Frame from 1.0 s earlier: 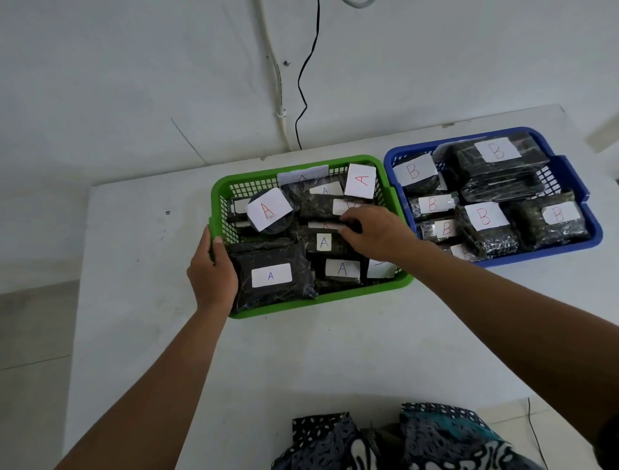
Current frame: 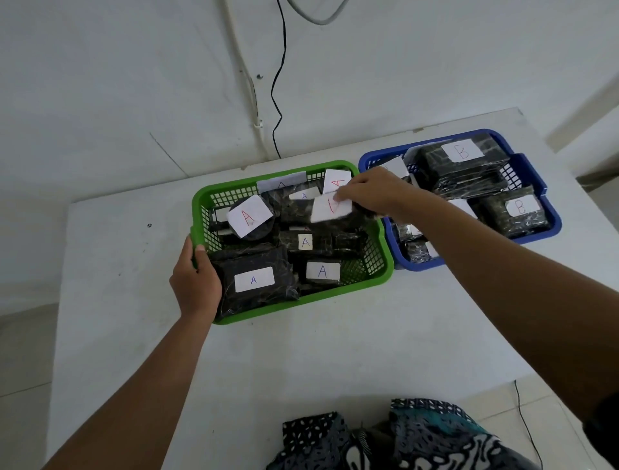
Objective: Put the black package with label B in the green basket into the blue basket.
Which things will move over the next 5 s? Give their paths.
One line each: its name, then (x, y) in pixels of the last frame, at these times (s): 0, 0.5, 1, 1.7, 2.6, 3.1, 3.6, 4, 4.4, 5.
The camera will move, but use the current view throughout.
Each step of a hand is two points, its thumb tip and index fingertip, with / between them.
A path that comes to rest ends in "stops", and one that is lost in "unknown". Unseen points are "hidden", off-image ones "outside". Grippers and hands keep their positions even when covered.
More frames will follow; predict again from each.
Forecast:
flat black package with large red A label: (335, 207) (319, 249) (323, 271) stops
small black package with dark A label: hidden hidden hidden (334, 209) (308, 230) (310, 234) (310, 231) (304, 236) stops
small black package with square red A label: (338, 181) (338, 181) (338, 181) (338, 181) (338, 181) (338, 181) (338, 181) (334, 183) (327, 185) (320, 180)
right hand: (335, 196)/(340, 201) (313, 249)/(312, 213) (323, 266)/(348, 267) (334, 210)/(339, 205) (307, 250)/(308, 211) (305, 241)/(298, 207) (314, 220)/(323, 213) (318, 192)/(338, 187) (305, 199)/(335, 175) (301, 179)/(339, 159)

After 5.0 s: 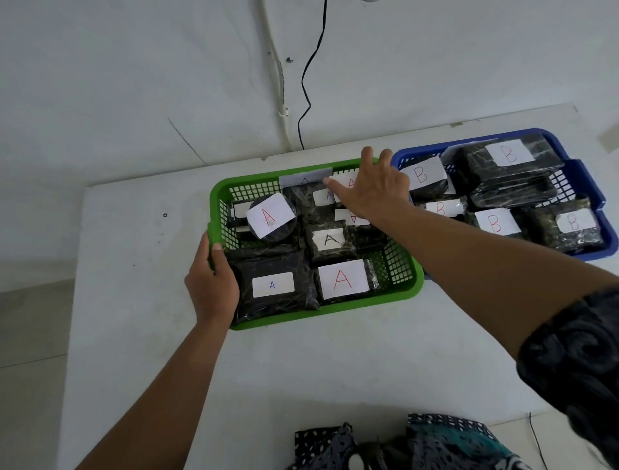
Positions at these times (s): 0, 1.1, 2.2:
small black package with square red A label: (351, 183) (365, 184) (365, 184)
round black package with red A label: (272, 217) (272, 217) (315, 178)
right hand: (328, 178)/(370, 156) (315, 239)/(317, 214) (308, 202)/(316, 160)

